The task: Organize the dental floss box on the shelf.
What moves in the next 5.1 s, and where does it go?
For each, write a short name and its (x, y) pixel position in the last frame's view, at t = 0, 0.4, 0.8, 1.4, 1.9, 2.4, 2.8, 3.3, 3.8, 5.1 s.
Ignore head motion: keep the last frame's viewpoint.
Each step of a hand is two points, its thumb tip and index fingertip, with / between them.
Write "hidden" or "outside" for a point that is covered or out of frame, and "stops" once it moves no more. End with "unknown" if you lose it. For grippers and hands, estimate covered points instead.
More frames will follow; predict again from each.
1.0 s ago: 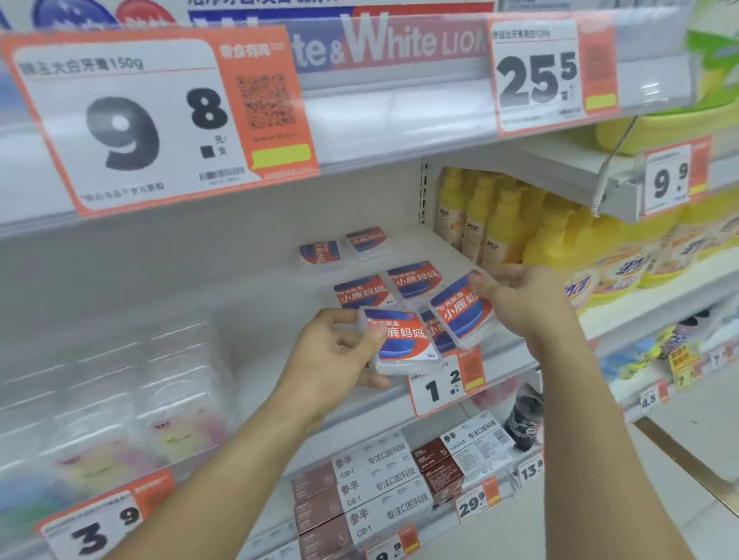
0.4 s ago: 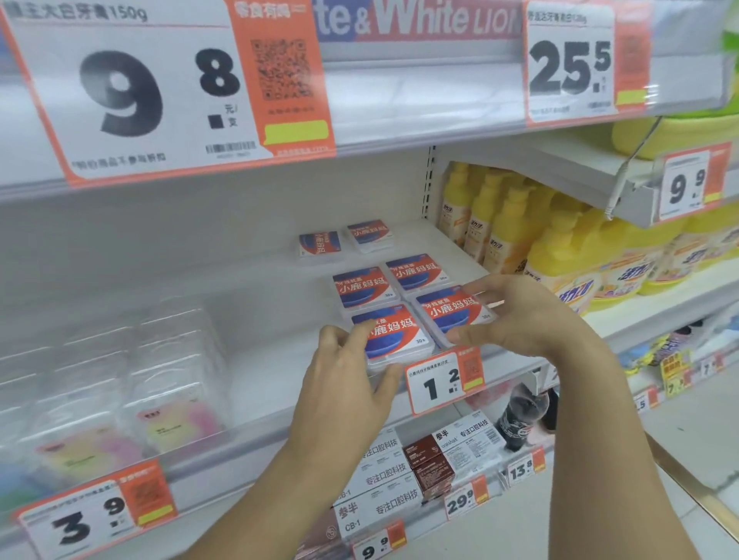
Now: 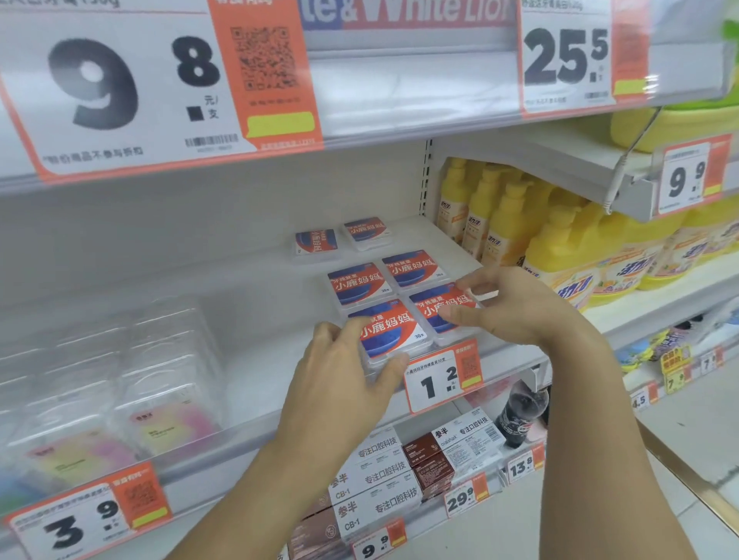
red and blue dental floss box: (316, 242) (316, 242) (316, 242) (318, 240) (336, 224) (386, 307) (392, 318) stops
red and blue dental floss box: (366, 231) (366, 231) (366, 231) (372, 223) (439, 241) (450, 295) (453, 298) stops
left hand: (405, 347)/(373, 306) (381, 272)/(362, 260) (376, 259)/(363, 253) (327, 278)/(321, 226) (373, 210)/(331, 199) (410, 333)/(383, 293) (406, 338)/(374, 280) (399, 340)/(367, 282) (380, 283)/(331, 259) (410, 338)/(368, 287)
right hand: (438, 308)/(454, 282) (395, 261)/(393, 242) (381, 235)/(392, 223) (382, 232)/(385, 221) (430, 241)/(446, 200) (441, 294)/(452, 256) (458, 336)/(453, 289) (463, 341)/(455, 292) (451, 270)/(443, 239) (460, 338)/(452, 282)

